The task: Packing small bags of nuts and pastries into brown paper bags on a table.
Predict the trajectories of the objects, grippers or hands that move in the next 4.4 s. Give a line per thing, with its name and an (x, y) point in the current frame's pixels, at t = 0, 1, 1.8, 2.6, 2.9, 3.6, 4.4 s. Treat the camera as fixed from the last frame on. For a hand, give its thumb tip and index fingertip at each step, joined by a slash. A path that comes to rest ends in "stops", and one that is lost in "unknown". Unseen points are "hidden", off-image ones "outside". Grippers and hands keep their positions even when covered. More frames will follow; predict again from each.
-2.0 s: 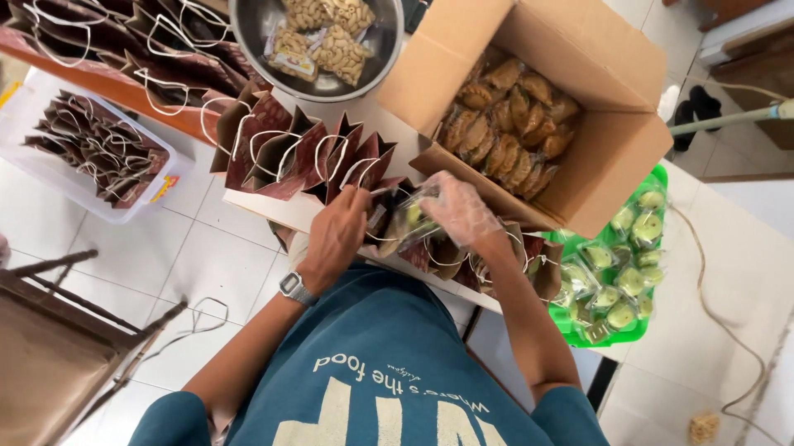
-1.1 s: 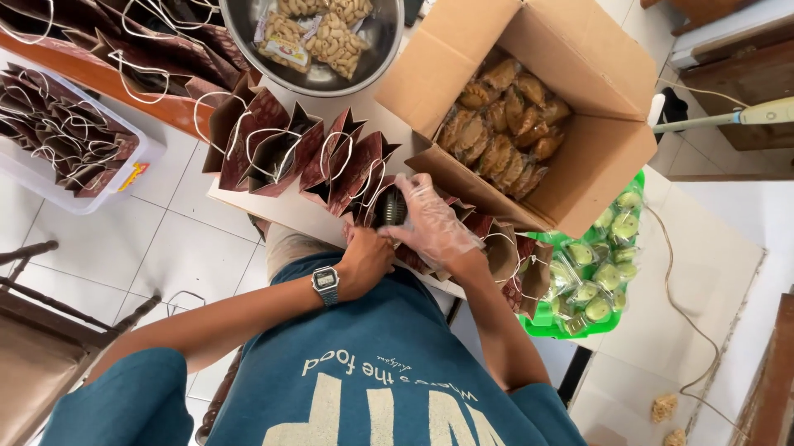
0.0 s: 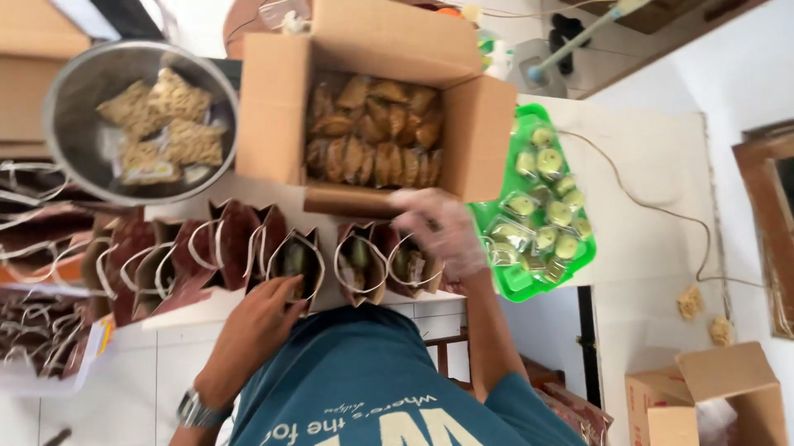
green cake in clear plastic box: hidden hidden (228, 251) (240, 222) (243, 237) (247, 235) (252, 234)
maroon patterned paper bag: (264, 245) (264, 245) (248, 237) (252, 241) (252, 239) (245, 244) (243, 227)
maroon patterned paper bag: (233, 242) (233, 236) (238, 222) (238, 222) (238, 222) (238, 222) (231, 229)
left hand: (304, 306)/(299, 276) (234, 266)/(228, 257) (236, 265)/(225, 261) (226, 258)/(213, 247) (222, 259)/(209, 246) (218, 254)/(207, 243) (215, 240)/(208, 247)
right hand: (402, 220)/(396, 207) (524, 162)/(551, 161) (216, 274)/(216, 246) (224, 231)/(235, 212) (252, 241)/(224, 231) (241, 218)/(242, 220) (313, 189)/(311, 178)

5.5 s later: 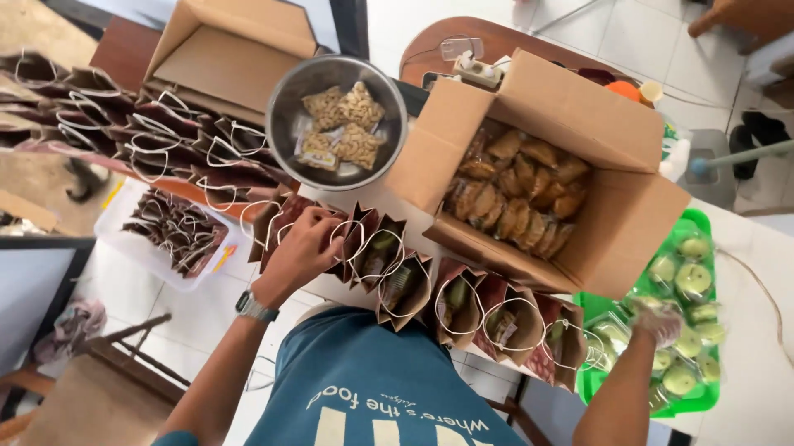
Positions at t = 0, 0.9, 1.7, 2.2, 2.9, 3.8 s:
green cake in clear plastic box: hidden (332, 276) (338, 267) (346, 253) hidden (312, 245)
maroon patterned paper bag: (351, 242) (369, 233) (351, 237) (353, 242) (343, 237) (347, 239)
left hand: (341, 235)/(338, 226) (333, 256)/(331, 244) (305, 238)/(312, 242) (306, 243)/(314, 222) (317, 271)/(310, 223) (298, 229)/(300, 214)
right hand: (634, 295)/(668, 310) (330, 287)/(326, 276) (350, 275)/(339, 261) (352, 265)/(344, 252) (342, 248)/(330, 243) (331, 215)/(325, 214)

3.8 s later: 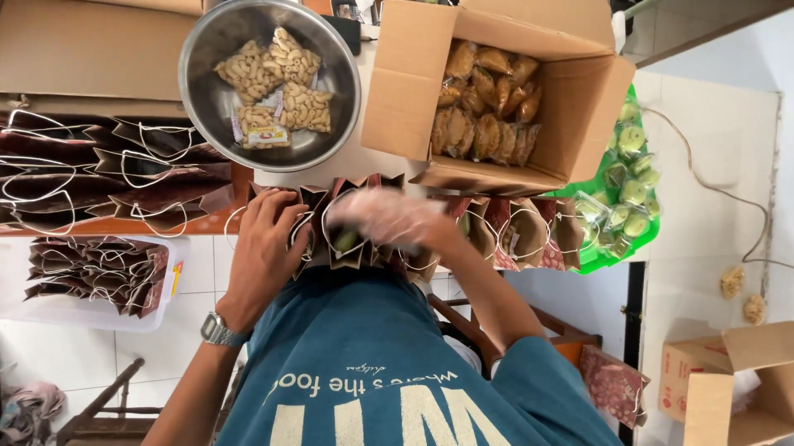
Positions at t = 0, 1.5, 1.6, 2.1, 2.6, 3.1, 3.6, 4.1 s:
green cake in clear plastic box: (346, 238) (239, 207) (244, 218) (300, 238) (304, 257) (293, 247) (280, 247) (278, 278)
left hand: (310, 226)/(307, 210) (219, 197)/(237, 188) (225, 207)/(242, 199) (299, 228)/(310, 228) (316, 243)/(327, 244) (301, 230)/(310, 239) (290, 231)/(299, 239) (285, 260)/(301, 265)
right hand: (354, 199)/(343, 200) (321, 214)/(328, 218) (325, 209)/(329, 213) (374, 193)/(372, 201) (341, 220)/(347, 226) (349, 228)/(351, 236) (346, 231)/(354, 235) (379, 156)/(367, 172)

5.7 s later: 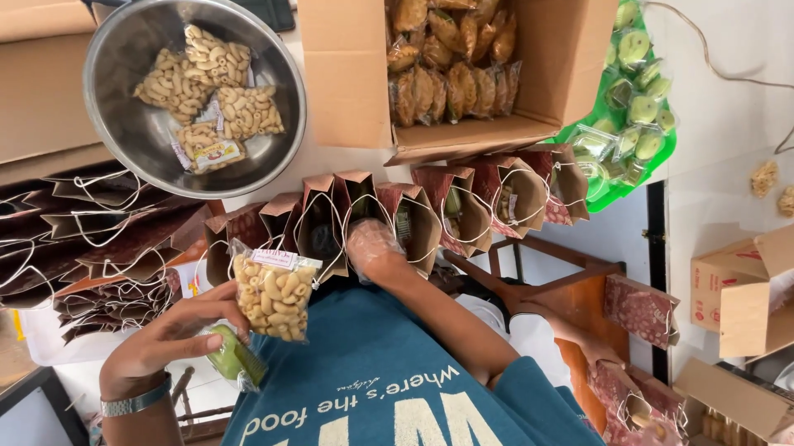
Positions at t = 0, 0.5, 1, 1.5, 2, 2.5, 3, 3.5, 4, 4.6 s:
green cake in clear plastic box: (234, 354) (232, 358) (233, 354) (234, 349) (241, 339) (256, 324) (253, 338) (206, 309) (148, 279) (183, 182)
clear packet of nuts: (274, 294) (271, 298) (272, 294) (270, 294) (273, 289) (293, 280) (294, 291) (222, 242) (124, 212) (179, 111)
clear packet of nuts with yellow label: hidden hidden (377, 205) (372, 221) (393, 225) (412, 228) (464, 189) (360, 146) (325, 120) (241, 122)
left hand: (223, 341)/(246, 344) (221, 346)/(244, 347) (222, 342)/(243, 342) (222, 336)/(246, 341) (229, 325)/(251, 332) (250, 313)/(268, 319) (245, 330)/(262, 331) (171, 301)/(198, 297) (104, 266)/(137, 259) (169, 157)/(183, 167)
right hand: (367, 247)/(371, 253) (373, 256)/(362, 248) (391, 213)/(386, 217) (376, 231)/(377, 234) (420, 239)/(409, 234) (439, 245)/(443, 237) (496, 199)/(494, 200) (391, 147)/(381, 142) (331, 118)/(318, 117) (276, 125)/(255, 105)

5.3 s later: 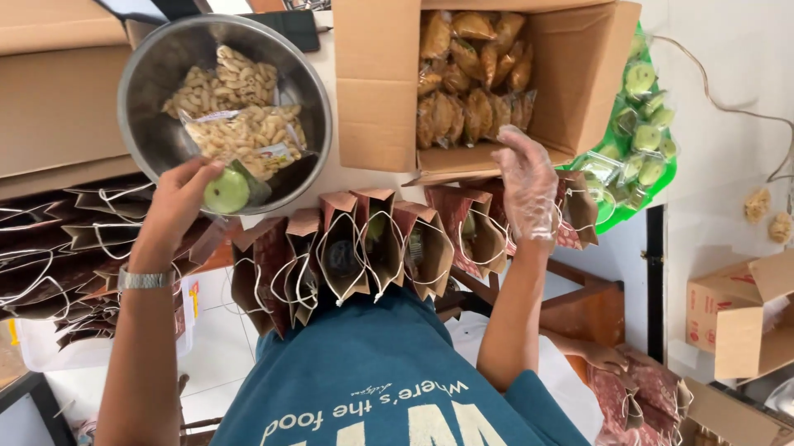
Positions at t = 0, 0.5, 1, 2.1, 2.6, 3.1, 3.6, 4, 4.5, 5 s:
green cake in clear plastic box: (231, 191) (265, 254) (302, 332) (350, 367) (355, 360) (358, 361) (356, 357) (352, 362) (351, 365) (360, 374)
wrapped brown pastry: hidden hidden (420, 97) hidden hidden hidden hidden hidden (378, 245) (378, 245)
left hand: (217, 166)/(226, 174) (252, 236)/(273, 232) (339, 287)/(314, 314) (377, 321)/(374, 291) (378, 313)/(371, 284) (386, 314)/(379, 284) (381, 317)/(375, 285) (379, 317)/(373, 284) (384, 320)/(377, 293) (384, 322)/(376, 294)
right hand: (503, 149)/(502, 133) (484, 133)/(478, 125) (435, 108)/(422, 68) (386, 255)/(385, 264) (382, 255)/(388, 253) (368, 242)/(368, 243) (381, 255)/(387, 263) (397, 255)/(377, 248) (406, 265)/(424, 235) (426, 262)/(432, 263)

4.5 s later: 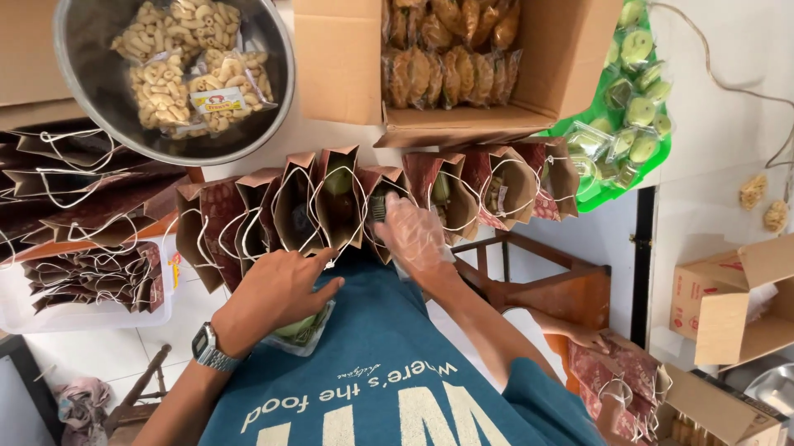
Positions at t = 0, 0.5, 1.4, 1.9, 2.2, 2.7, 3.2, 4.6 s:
green cake in clear plastic box: (299, 328) (307, 337) (362, 333) (373, 337) (371, 325) (368, 321) (362, 322) (296, 309)
maroon patterned paper bag: (385, 213) (381, 212) (384, 203) (399, 211) (399, 209) (396, 210) (395, 212) (368, 226)
left hand: (337, 283)/(334, 256) (336, 285)/(331, 257) (375, 287)/(372, 251) (384, 290)/(381, 246) (376, 278)/(377, 242) (374, 273)/(374, 246) (368, 272)/(368, 244) (313, 327)/(313, 290)
right hand: (373, 232)/(393, 201) (396, 232)/(402, 232) (379, 226)/(386, 237) (406, 219)/(407, 222) (397, 233)/(400, 233) (413, 238)/(411, 233) (401, 235)/(408, 234) (343, 294)/(342, 276)

